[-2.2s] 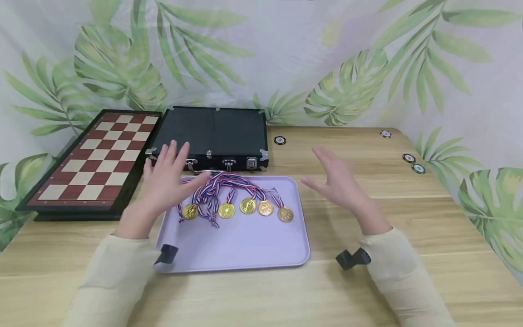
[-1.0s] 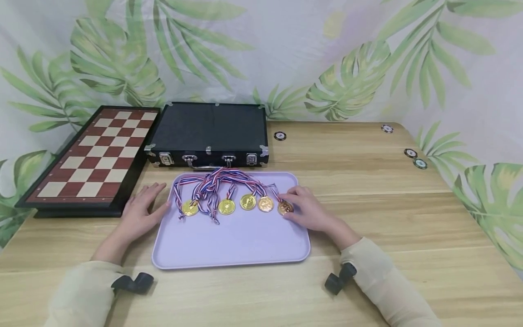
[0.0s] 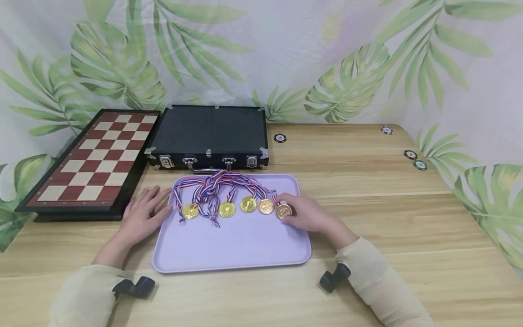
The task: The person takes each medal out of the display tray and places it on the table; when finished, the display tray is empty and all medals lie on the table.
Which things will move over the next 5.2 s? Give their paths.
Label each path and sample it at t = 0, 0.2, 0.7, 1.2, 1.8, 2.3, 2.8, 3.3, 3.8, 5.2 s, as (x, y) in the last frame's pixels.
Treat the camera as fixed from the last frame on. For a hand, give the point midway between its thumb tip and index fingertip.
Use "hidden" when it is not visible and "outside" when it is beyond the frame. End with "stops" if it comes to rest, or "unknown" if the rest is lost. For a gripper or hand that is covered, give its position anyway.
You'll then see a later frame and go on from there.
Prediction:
bronze medal with striped ribbon: (284, 212) (285, 206) (316, 176) (343, 138) (338, 106) (353, 96) (356, 89) (339, 106) (327, 142) hidden
right hand: (268, 210) (270, 204) (302, 174) (328, 136) (324, 104) (339, 93) (342, 86) (325, 105) (313, 143) (293, 171)

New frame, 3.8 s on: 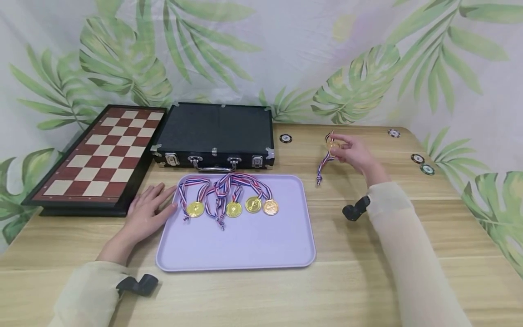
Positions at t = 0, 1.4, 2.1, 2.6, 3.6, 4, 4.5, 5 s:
bronze medal with striped ribbon: (334, 144) hidden (330, 179) stops
bronze medal with striped ribbon: (270, 207) (270, 207) (271, 208) (271, 206) (286, 176) (340, 142) (390, 127) (387, 105)
right hand: (320, 144) (299, 172) (258, 203) (258, 202) (276, 174) (327, 141) (376, 125) (373, 103)

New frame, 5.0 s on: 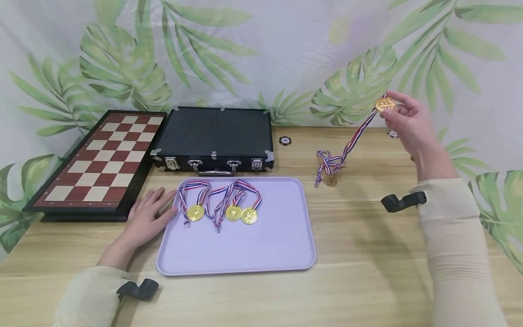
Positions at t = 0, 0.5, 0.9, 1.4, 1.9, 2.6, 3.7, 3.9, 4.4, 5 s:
bronze medal with striped ribbon: (385, 105) (399, 105) (379, 116) (369, 131) (358, 172) (351, 184) (348, 182) stops
right hand: (371, 104) (385, 103) (365, 112) (357, 131) (346, 171) (339, 180) (301, 174) (267, 189) (239, 213) (244, 211)

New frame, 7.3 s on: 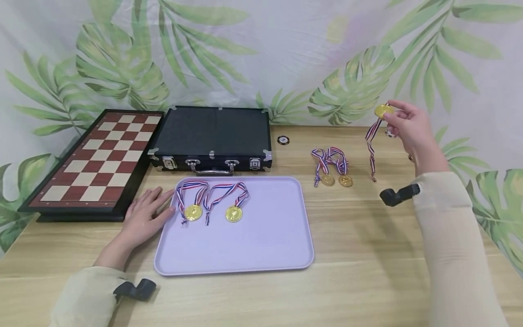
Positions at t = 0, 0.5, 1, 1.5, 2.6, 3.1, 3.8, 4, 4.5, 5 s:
gold medal with striped ribbon: (384, 111) (369, 148) (362, 178) (362, 181) stops
gold medal with striped ribbon: (234, 214) (234, 214) (234, 214) (234, 214) (234, 214) (233, 215) (236, 217) (247, 211) (329, 171) (422, 134)
right hand: (373, 109) (357, 146) (351, 174) (350, 177) (225, 206) (224, 213) (224, 213) (236, 204) (318, 169) (411, 132)

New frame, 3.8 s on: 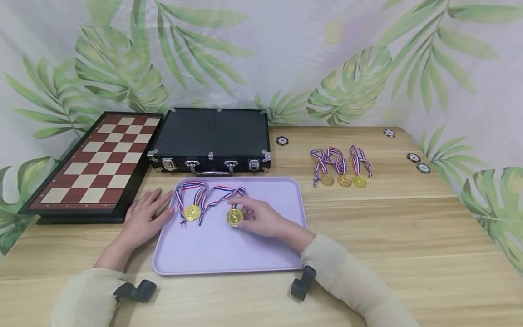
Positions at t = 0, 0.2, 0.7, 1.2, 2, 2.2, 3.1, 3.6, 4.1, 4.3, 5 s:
gold medal with striped ribbon: (235, 217) (247, 212) (327, 170) (418, 133) (393, 116) (391, 115) (388, 170) (384, 180) (377, 180) stops
right hand: (223, 213) (236, 204) (317, 168) (408, 131) (383, 115) (380, 115) (373, 169) (373, 178) (367, 178) (368, 178) (255, 174)

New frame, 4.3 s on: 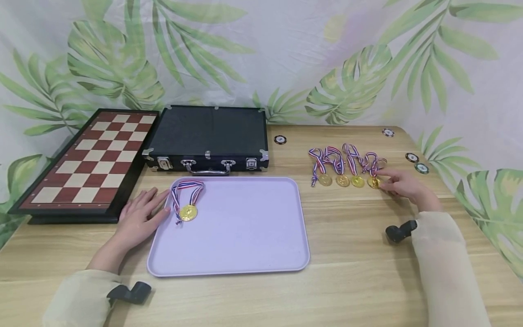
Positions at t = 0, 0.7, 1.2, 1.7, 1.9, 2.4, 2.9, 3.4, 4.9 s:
gold medal with striped ribbon: (188, 213) (188, 213) (188, 213) (188, 214) (188, 213) (195, 206) (227, 196) (296, 175) (394, 130)
right hand: (366, 178) (252, 174) (182, 204) (180, 210) (180, 213) (186, 207) (218, 192) (287, 172) (385, 129)

